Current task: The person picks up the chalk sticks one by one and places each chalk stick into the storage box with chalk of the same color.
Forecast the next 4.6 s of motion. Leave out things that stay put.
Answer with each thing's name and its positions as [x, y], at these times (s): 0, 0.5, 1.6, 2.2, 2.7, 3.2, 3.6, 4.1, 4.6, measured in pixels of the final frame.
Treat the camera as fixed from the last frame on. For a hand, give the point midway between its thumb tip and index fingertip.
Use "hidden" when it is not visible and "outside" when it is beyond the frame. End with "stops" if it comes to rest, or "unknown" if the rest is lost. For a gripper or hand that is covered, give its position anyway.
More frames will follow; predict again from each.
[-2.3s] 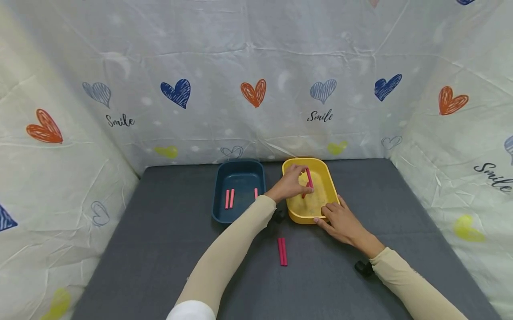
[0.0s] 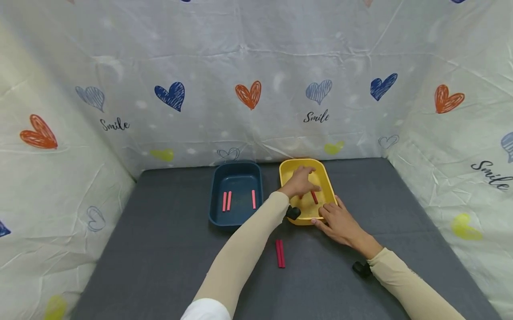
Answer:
left hand: [301, 178] [304, 176] [277, 199] [270, 209] [260, 224] [259, 237] [259, 243] [261, 245] [261, 248]

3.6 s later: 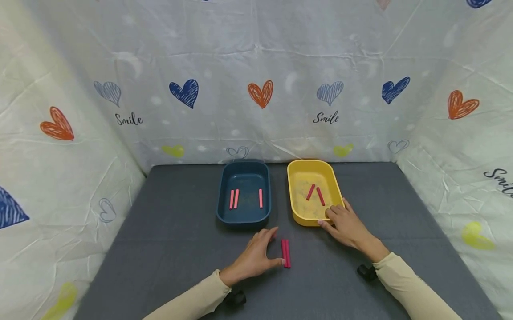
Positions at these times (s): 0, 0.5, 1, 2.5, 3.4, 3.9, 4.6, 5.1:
dark pink chalk stick: [285, 253] [285, 253] [285, 253] [282, 247] [289, 229] [292, 219] [300, 198] [302, 189]
left hand: [266, 241] [268, 243] [268, 247] [268, 244] [275, 227] [278, 217] [285, 199] [287, 188]

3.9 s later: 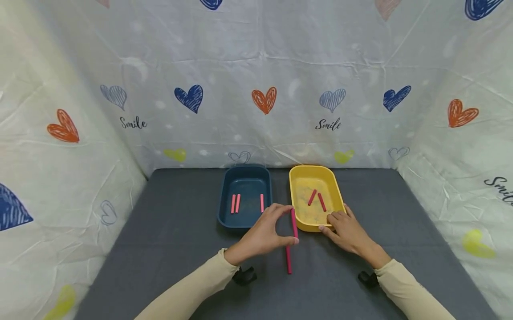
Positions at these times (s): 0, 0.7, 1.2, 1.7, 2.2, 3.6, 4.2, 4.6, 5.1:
dark pink chalk stick: [294, 223] [302, 203] [304, 193] [310, 184] [314, 182] [319, 189] [316, 199] stops
left hand: [280, 221] [287, 203] [289, 193] [295, 184] [298, 182] [304, 188] [303, 189] [300, 186] [302, 185]

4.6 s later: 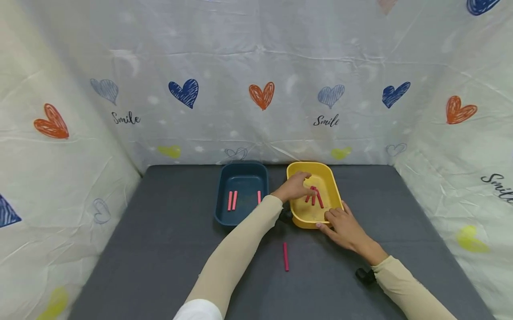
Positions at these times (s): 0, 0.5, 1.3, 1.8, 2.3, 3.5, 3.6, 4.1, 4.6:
left hand: [297, 183] [300, 182] [306, 200] [295, 205] [283, 210] [277, 243] [276, 243] [273, 250] [272, 252]

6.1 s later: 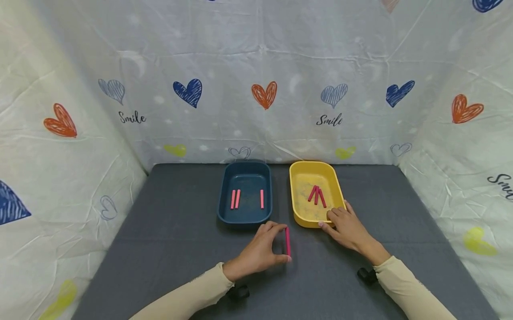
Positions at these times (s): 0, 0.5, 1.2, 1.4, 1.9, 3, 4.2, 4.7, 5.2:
dark pink chalk stick: [288, 242] [286, 224] [287, 199] [291, 198] [301, 190] [307, 185] [306, 185] [307, 186] [306, 198]
left hand: [274, 240] [272, 223] [272, 199] [276, 198] [285, 190] [291, 186] stops

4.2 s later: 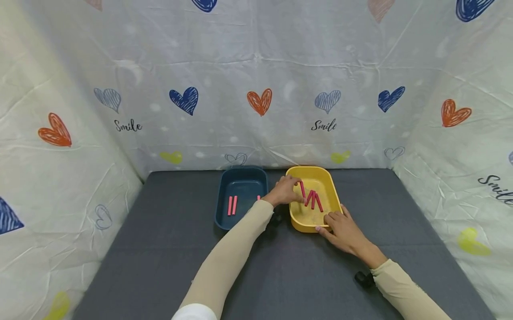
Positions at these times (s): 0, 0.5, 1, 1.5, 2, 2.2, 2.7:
dark pink chalk stick: [302, 189] [303, 191] [303, 202] stops
left hand: [287, 190] [288, 192] [287, 190] [287, 191] [284, 204] [280, 207] [271, 208]

